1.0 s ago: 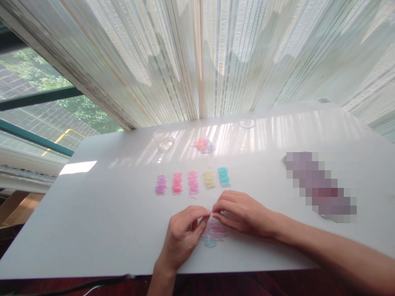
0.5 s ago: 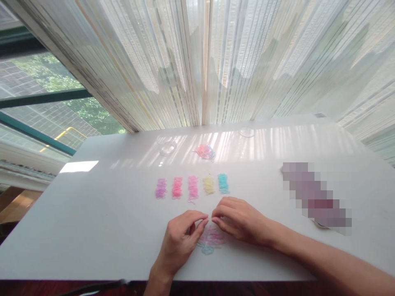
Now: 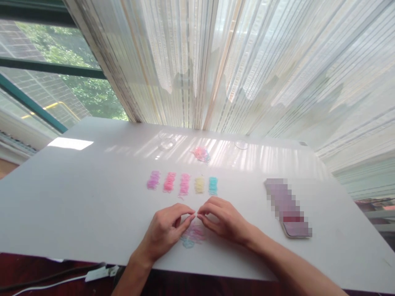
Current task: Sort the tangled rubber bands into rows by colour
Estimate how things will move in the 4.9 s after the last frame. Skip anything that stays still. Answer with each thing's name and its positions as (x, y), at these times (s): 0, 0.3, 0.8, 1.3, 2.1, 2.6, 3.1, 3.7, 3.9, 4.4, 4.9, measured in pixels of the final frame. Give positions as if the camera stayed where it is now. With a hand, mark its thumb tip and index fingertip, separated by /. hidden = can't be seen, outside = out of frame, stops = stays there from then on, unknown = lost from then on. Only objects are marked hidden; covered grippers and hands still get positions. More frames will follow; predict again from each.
teal rubber band: (197, 214) (196, 214) (196, 215) (199, 214) (213, 188) (212, 191) hidden hidden hidden hidden hidden
yellow rubber band: (196, 214) (195, 214) (195, 215) (196, 214) (201, 189) (200, 189) hidden hidden hidden hidden hidden
yellow rubber band: hidden hidden hidden hidden hidden hidden hidden (211, 232) (209, 219) (187, 217) (185, 216)
left hand: (191, 216)/(194, 215) (191, 216)/(194, 216) (191, 217)/(194, 218) (190, 216)/(193, 217) (196, 188)/(198, 189) (193, 191)/(197, 190) (191, 230)/(194, 222) (191, 238)/(197, 228) (192, 237)/(196, 225) (182, 221)/(186, 217) (179, 219)/(183, 218)
right hand: (200, 215)/(200, 218) (200, 215)/(199, 215) (201, 217)/(199, 218) (202, 213)/(202, 218) (217, 189)/(214, 191) (214, 193)/(211, 195) (211, 207)/(209, 209) (216, 230)/(213, 234) (213, 220)/(212, 224) (188, 217)/(191, 222) (189, 218)/(189, 221)

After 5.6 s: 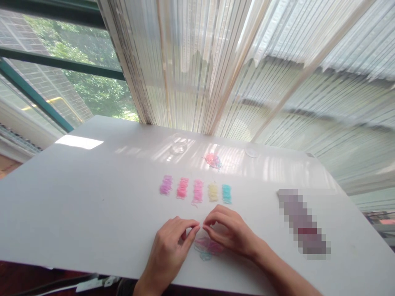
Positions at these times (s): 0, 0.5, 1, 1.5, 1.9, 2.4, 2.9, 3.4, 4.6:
yellow rubber band: (201, 225) (201, 222) (201, 223) (202, 225) (201, 222) (202, 201) (211, 201) stops
left hand: (197, 228)/(199, 228) (195, 226)/(198, 226) (195, 226)/(198, 226) (196, 228)/(198, 229) (194, 226)/(197, 227) (193, 220)/(196, 208) (196, 221)/(200, 209) (199, 221)/(199, 206) (201, 221)/(200, 205)
right hand: (206, 226)/(206, 228) (209, 223)/(205, 225) (208, 225)/(205, 226) (207, 227)/(204, 229) (209, 223)/(205, 226) (207, 203)/(205, 204) (215, 203)/(211, 205) (220, 205)/(215, 207) (219, 206)/(215, 208)

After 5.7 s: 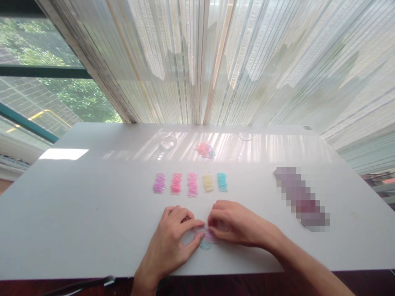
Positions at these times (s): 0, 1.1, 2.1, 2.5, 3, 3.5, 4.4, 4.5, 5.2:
purple rubber band: hidden (207, 228) (209, 211) (206, 217) (202, 216) (202, 215) (201, 214) (201, 215) (198, 212)
left hand: (199, 230)/(205, 225) (199, 229)/(204, 229) (200, 218)/(201, 206) (200, 219)/(203, 218) (195, 218)/(199, 220) (194, 216)/(197, 221) (195, 218)/(199, 216) (196, 218)/(198, 219) (188, 214)/(190, 215)
right hand: (213, 231)/(212, 231) (212, 230)/(211, 230) (217, 207)/(216, 212) (212, 212)/(210, 219) (206, 218)/(206, 218) (206, 217)/(206, 219) stops

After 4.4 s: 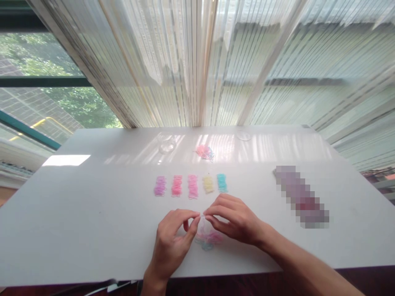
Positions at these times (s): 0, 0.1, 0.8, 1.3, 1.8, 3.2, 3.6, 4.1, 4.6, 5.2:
purple rubber band: (202, 215) (202, 216) (198, 213) (158, 194) (158, 194) hidden hidden hidden hidden hidden
left hand: (196, 219)/(199, 217) (196, 219)/(199, 220) (188, 216)/(191, 216) (152, 198)/(154, 197) (150, 197)/(152, 196) (197, 225)/(201, 224) (197, 225)/(201, 229) (197, 225)/(200, 223) (195, 224)/(198, 225) (194, 224)/(196, 225)
right hand: (207, 217)/(205, 218) (207, 216)/(206, 218) (208, 215)/(206, 219) (208, 215)/(207, 219) (208, 214)/(208, 219) (220, 227)/(219, 229) (212, 223)/(208, 221) (207, 221)/(207, 225) stops

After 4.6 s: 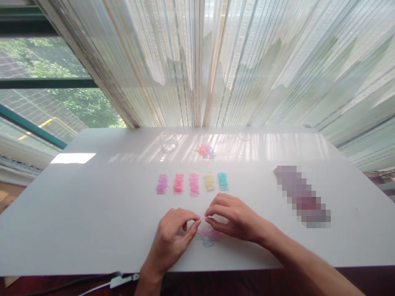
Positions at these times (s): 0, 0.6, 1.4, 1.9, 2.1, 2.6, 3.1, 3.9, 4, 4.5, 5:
purple rubber band: (203, 219) (202, 218) (202, 218) (202, 218) (202, 218) (202, 220) (199, 219) (161, 192) (161, 192) (161, 193) hidden
left hand: (197, 222)/(199, 222) (195, 221)/(197, 222) (195, 220)/(197, 222) (194, 220)/(196, 222) (195, 221)/(196, 221) (197, 222)/(200, 222) (189, 220)/(193, 220) (155, 196)/(158, 193) (154, 195)/(157, 193) (154, 195)/(155, 191) (156, 196)/(155, 198)

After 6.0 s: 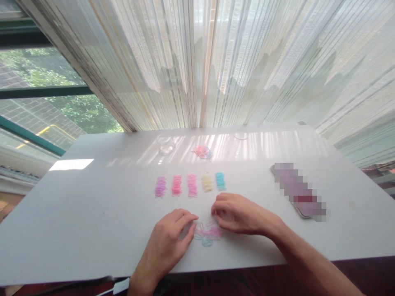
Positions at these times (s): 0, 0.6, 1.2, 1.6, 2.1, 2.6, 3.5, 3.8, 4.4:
left hand: (191, 224)/(197, 221) (193, 228)/(199, 229) (189, 232)/(195, 225) (191, 237)/(194, 239) (195, 225)/(199, 224) (193, 226)/(196, 226) (196, 222)/(197, 223) stops
right hand: (219, 218)/(216, 220) (208, 234)/(209, 230) (204, 228)/(207, 229) (205, 228)/(208, 228) (204, 226)/(207, 226) (205, 228)/(208, 227) (205, 219)/(206, 223) stops

